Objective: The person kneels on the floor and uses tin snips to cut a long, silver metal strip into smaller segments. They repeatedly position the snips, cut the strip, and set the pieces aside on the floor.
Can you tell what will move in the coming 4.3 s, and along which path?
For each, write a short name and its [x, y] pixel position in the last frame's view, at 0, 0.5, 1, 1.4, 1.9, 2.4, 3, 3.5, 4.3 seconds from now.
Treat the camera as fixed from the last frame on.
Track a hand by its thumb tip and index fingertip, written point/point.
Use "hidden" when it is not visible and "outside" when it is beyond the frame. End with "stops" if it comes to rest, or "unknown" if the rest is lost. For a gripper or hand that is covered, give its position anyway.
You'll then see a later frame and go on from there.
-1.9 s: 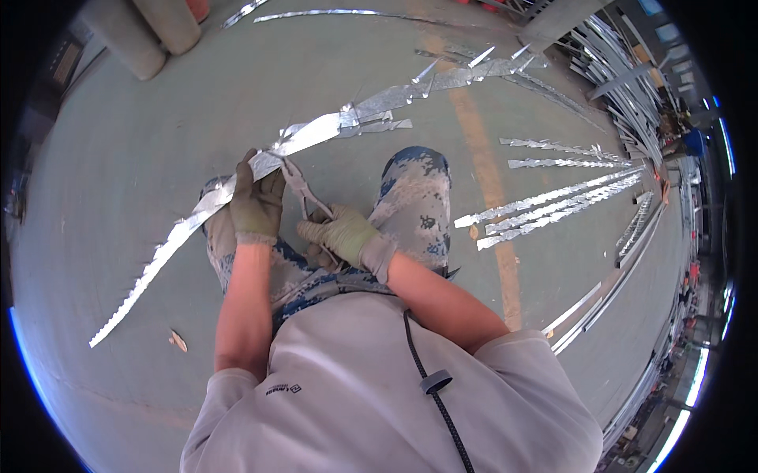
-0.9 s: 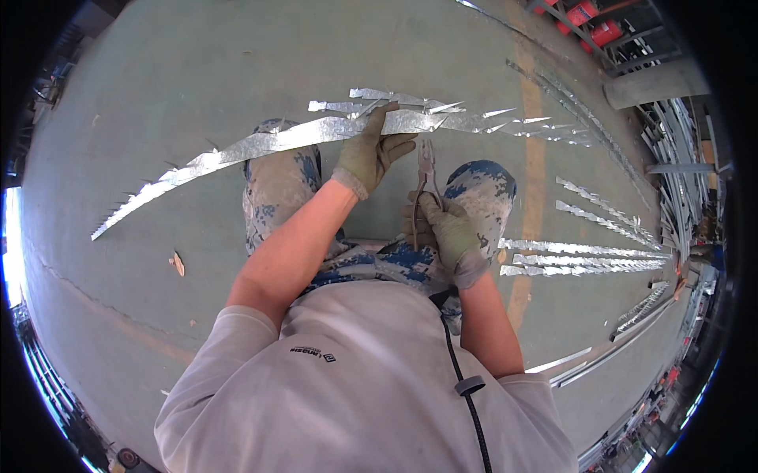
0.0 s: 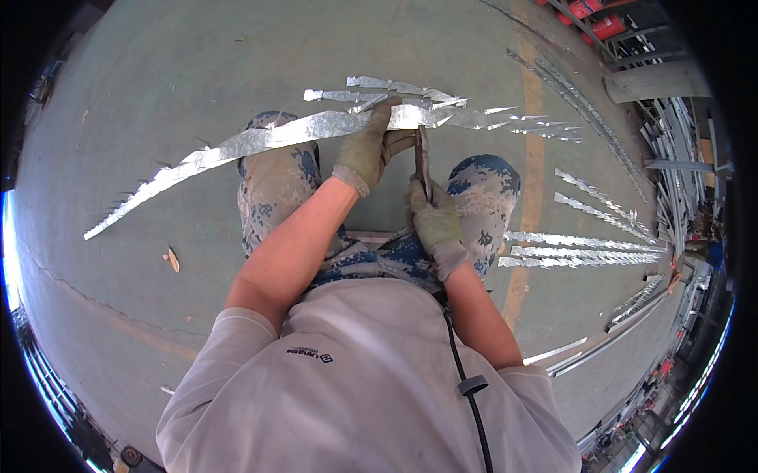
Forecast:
long spiked silver metal strip: [341, 122] [338, 125] [341, 111] [342, 117] [342, 119] [343, 117] [340, 120] [323, 117] [302, 126]
metal snips: [423, 166] [420, 166] [437, 146] [433, 153] [429, 174] [426, 163] [427, 163] [430, 162] [391, 164]
left hand: [383, 104]/[400, 102] [385, 107]/[400, 106] [395, 99]/[406, 99] [395, 103]/[406, 101] [386, 103]/[401, 101] [383, 100]/[399, 96] [385, 101]/[403, 97] [346, 106]/[366, 102] [349, 105]/[367, 105]
right hand: [410, 182]/[408, 188] [402, 185]/[402, 191] [441, 172]/[452, 167] [438, 181]/[450, 173] [429, 184]/[408, 183] [434, 173]/[402, 173] [413, 177]/[407, 186] [425, 173]/[407, 177] [378, 180]/[379, 169]

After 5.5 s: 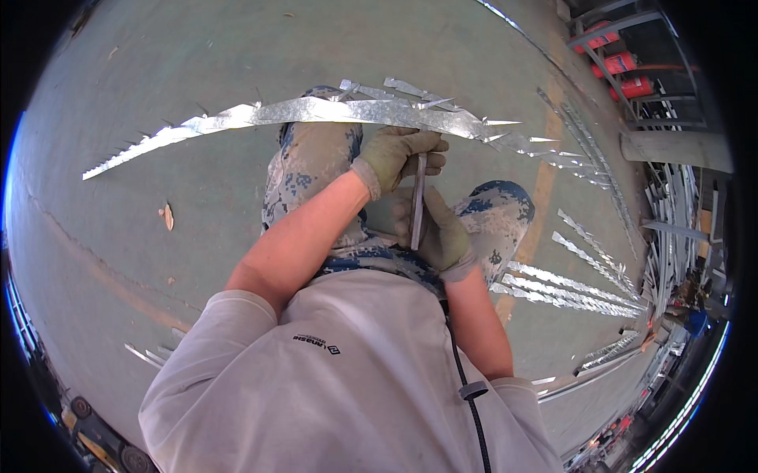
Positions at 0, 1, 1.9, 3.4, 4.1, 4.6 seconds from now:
long spiked silver metal strip: [348, 111] [345, 113] [342, 115] [379, 101] [367, 117] [370, 116]
metal snips: [420, 175] [420, 170] [423, 172] [478, 170] [431, 181] [434, 177]
left hand: [432, 135]/[439, 137] [425, 127]/[439, 130] [440, 140]/[451, 145] [428, 92]/[447, 99] [418, 112]/[426, 113] [421, 111]/[431, 115]
right hand: [433, 182]/[401, 189] [398, 192]/[398, 201] [398, 191]/[399, 200] [474, 185]/[451, 185] [424, 191]/[414, 193] [426, 189]/[419, 187]

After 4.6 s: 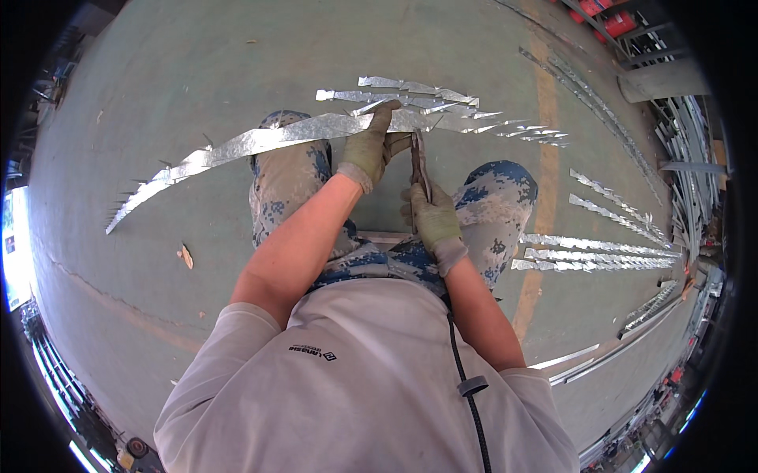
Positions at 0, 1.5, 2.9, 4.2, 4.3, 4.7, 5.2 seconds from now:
metal snips: [419, 169] [428, 159] [427, 158] [477, 152] [477, 151] [456, 176] [426, 169]
left hand: [387, 105]/[400, 105] [428, 133]/[429, 137] [404, 127]/[409, 125] [376, 106]/[396, 107] stops
right hand: [412, 184]/[407, 182] [420, 179]/[433, 180] [417, 194]/[443, 186] [500, 179]/[502, 165] [501, 180]/[503, 165] [457, 200]/[448, 192] [424, 187]/[418, 180]

